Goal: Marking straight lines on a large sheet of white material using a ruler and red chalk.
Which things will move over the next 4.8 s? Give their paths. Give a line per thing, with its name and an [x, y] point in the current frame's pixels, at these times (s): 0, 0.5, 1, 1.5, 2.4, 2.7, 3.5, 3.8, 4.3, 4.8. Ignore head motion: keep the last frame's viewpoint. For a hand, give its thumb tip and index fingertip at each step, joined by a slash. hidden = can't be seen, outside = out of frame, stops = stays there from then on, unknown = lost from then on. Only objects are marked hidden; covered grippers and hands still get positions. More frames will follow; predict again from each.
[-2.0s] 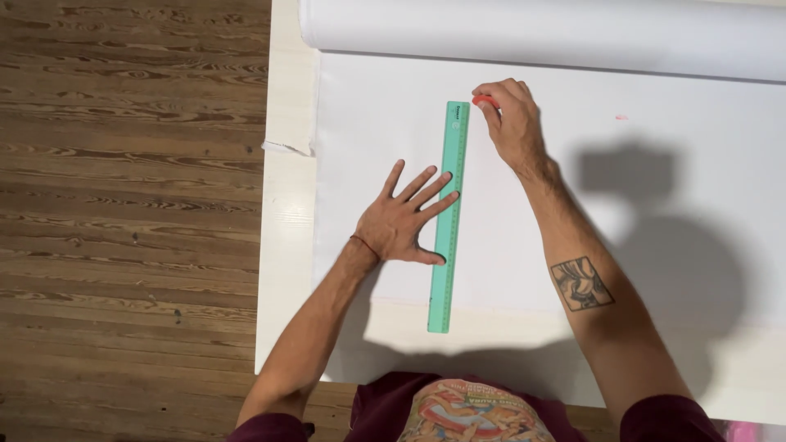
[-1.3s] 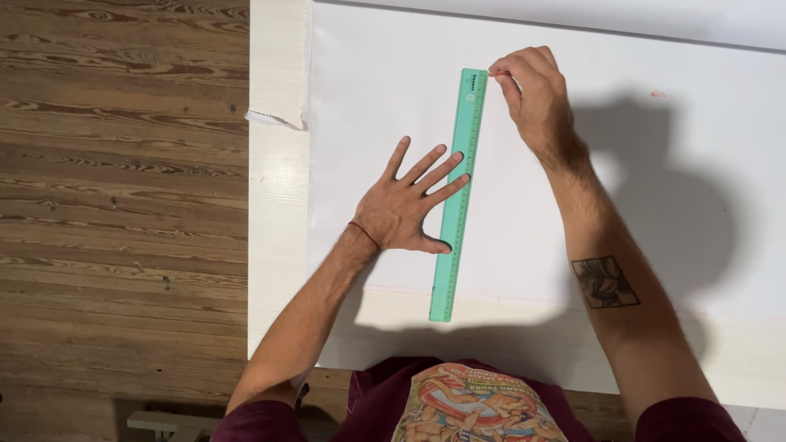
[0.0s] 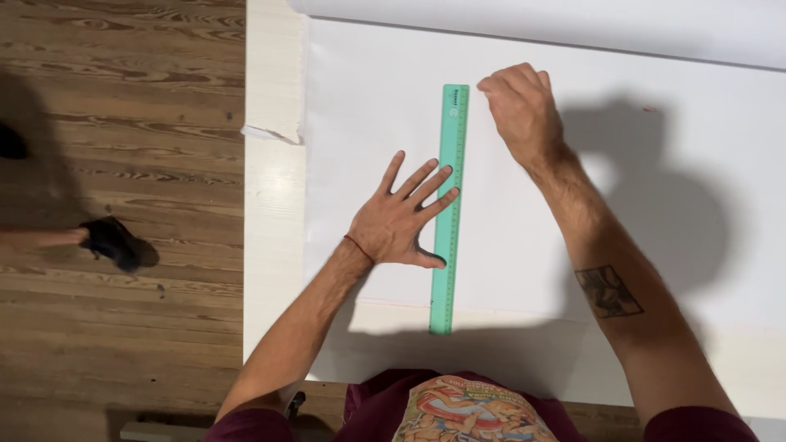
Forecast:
green plastic ruler: [448, 209] [446, 213] [348, 210] [338, 216] [340, 211] [341, 209] [339, 204] [341, 201] [335, 202] [333, 203]
red tailor's chalk: [483, 88] [509, 82] [591, 211] [580, 245] [560, 256] [551, 246] [378, 74] stops
left hand: [451, 269]/[460, 189] [446, 271]/[457, 190] [349, 265]/[356, 186] [335, 274]/[347, 190] [339, 266]/[350, 191] [339, 264]/[351, 190] [341, 255]/[347, 184] [344, 256]/[348, 185] [341, 261]/[343, 184] [338, 262]/[341, 184]
right hand: [495, 85]/[480, 92] [503, 82]/[501, 83] [591, 213]/[593, 212] [580, 245]/[579, 246] [562, 255]/[558, 255] [552, 246]/[550, 246] [375, 72]/[371, 73] [375, 74]/[372, 75] [385, 78]/[369, 78] [389, 78]/[370, 82]

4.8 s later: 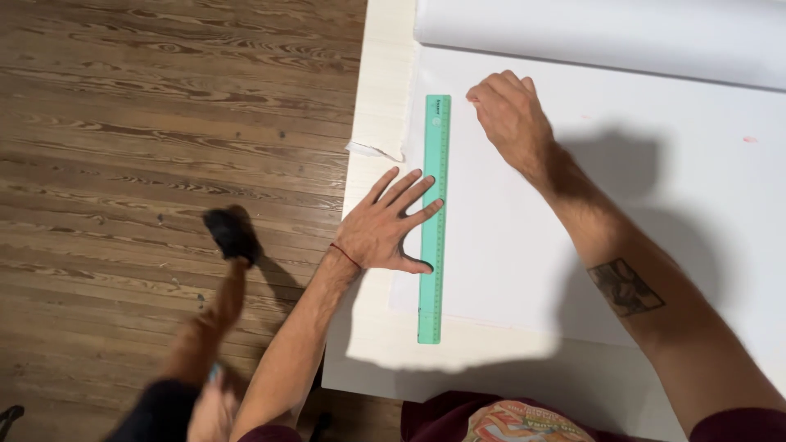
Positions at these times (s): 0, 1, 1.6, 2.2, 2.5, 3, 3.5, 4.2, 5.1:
green plastic ruler: [434, 219] [536, 148] [544, 129] [545, 126] [545, 127] [548, 126] [549, 126] [548, 125] [588, 154]
red tailor's chalk: [473, 99] [594, 198] [621, 171] [626, 167] [626, 167] [612, 111] [597, 116] [566, 114] [705, 257]
left hand: [435, 276]/[443, 200] [530, 215]/[514, 160] [529, 202]/[520, 137] [530, 199]/[521, 136] [529, 198]/[520, 136] [531, 197]/[522, 135] [534, 197]/[523, 136] [534, 197]/[523, 135] [569, 225]/[554, 163]
right hand: [487, 102]/[471, 105] [591, 200]/[595, 192] [632, 172]/[628, 170] [638, 168]/[634, 166] [637, 168]/[633, 168] [603, 115]/[609, 106] [595, 119]/[595, 110] [561, 117]/[562, 112] [705, 257]/[710, 255]

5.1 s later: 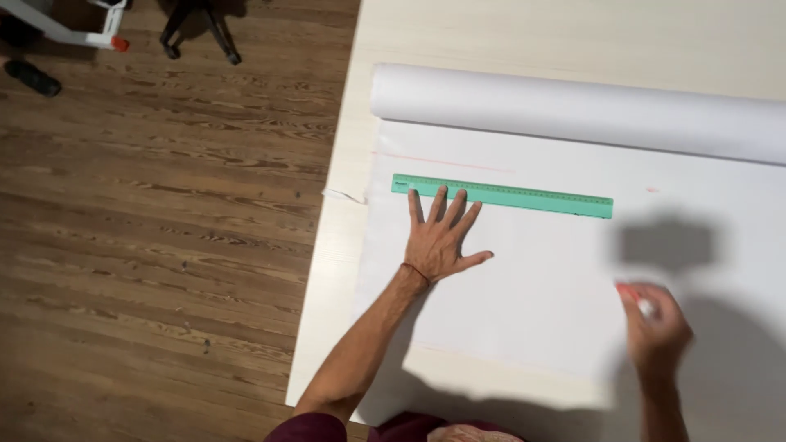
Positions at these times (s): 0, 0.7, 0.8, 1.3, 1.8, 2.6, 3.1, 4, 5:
green plastic ruler: [502, 196] [627, 205] [628, 203] [631, 201] [619, 197] [620, 195] [617, 195] outside [778, 222]
red tailor's chalk: [628, 291] outside outside [727, 223] [684, 197] [625, 184] [507, 164] outside outside
left hand: [493, 255]/[478, 204] [615, 271]/[593, 212] [616, 271]/[595, 211] [619, 267]/[595, 209] [609, 261]/[598, 204] [609, 258]/[595, 202] [603, 255]/[591, 201] [775, 290]/[751, 236] [764, 285]/[753, 229]
right hand: [627, 291]/[632, 289] outside outside [727, 225]/[730, 223] [675, 200]/[679, 193] [622, 186]/[623, 182] [507, 165]/[510, 160] outside outside

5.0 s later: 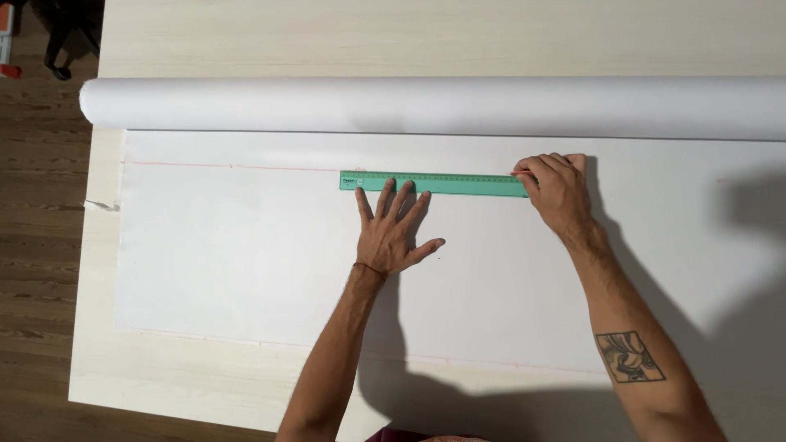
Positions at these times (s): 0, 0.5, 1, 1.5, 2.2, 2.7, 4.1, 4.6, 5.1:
green plastic ruler: [448, 184] [447, 182] [452, 181] [449, 192] [609, 200] [625, 194] [613, 188] [619, 190] [648, 209]
red tailor's chalk: [519, 173] [517, 172] [387, 166] [526, 220] outside outside [676, 179] [490, 171] outside
left hand: [444, 243]/[430, 193] [443, 240]/[429, 190] [443, 239]/[432, 191] [440, 240]/[428, 201] [604, 259]/[582, 208] [617, 258]/[598, 202] [615, 252]/[598, 199] [606, 253]/[591, 202] [637, 264]/[619, 216]
right hand: [514, 176]/[516, 168] [517, 172]/[518, 168] [386, 175]/[386, 166] [525, 224]/[532, 223] outside outside [676, 178]/[672, 176] [490, 171]/[494, 172] outside

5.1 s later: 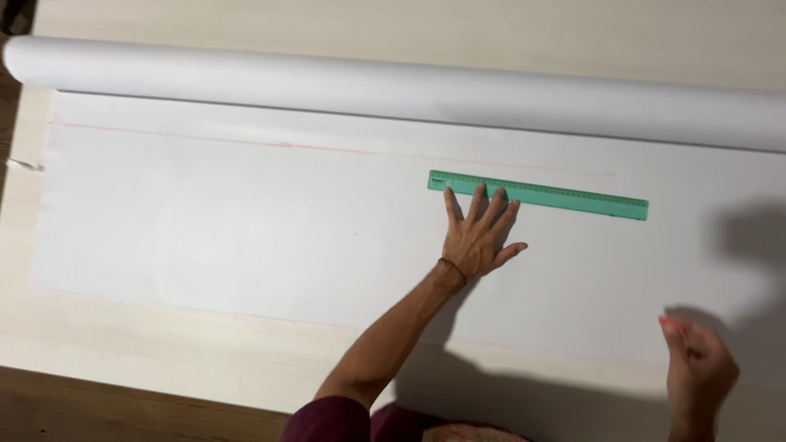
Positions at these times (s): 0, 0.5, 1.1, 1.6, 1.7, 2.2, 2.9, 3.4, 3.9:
green plastic ruler: [538, 195] [695, 213] [720, 199] [721, 198] [718, 197] [715, 196] [710, 196] [719, 197] [715, 235]
red tailor's chalk: [669, 323] outside outside outside outside [785, 192] outside outside outside
left hand: [526, 246]/[514, 201] [680, 269]/[665, 218] [708, 260]/[688, 206] [706, 257]/[694, 205] [703, 257]/[692, 205] [703, 254]/[689, 203] [695, 256]/[679, 209] [710, 255]/[690, 202] [700, 288]/[685, 240]
right hand: [667, 321]/[674, 326] outside outside outside outside [783, 189]/[785, 190] [595, 172]/[598, 175] outside outside

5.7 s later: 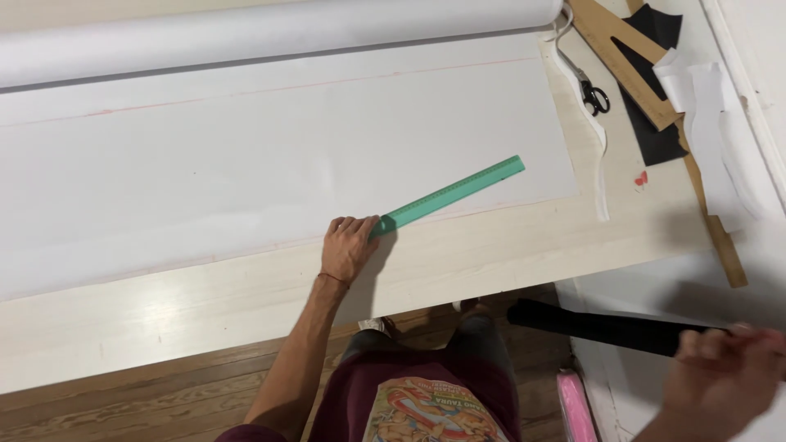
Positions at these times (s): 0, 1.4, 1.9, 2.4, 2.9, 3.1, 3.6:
green plastic ruler: [447, 196] [505, 120] [528, 103] [534, 102] stops
red tailor's chalk: [755, 334] [555, 133] [575, 118] [581, 114] [581, 114] [581, 115] [533, 90]
narrow white fabric strip: [588, 115] [588, 115] [601, 97] stops
left hand: [379, 238]/[376, 218] [485, 163]/[464, 134] [508, 150]/[492, 113] [510, 146]/[497, 111] stops
right hand: [759, 344]/[766, 343] [553, 134]/[551, 133] [574, 116]/[569, 112] [582, 112]/[580, 107] [580, 112]/[578, 110] [580, 112]/[578, 111] [530, 90]/[528, 84]

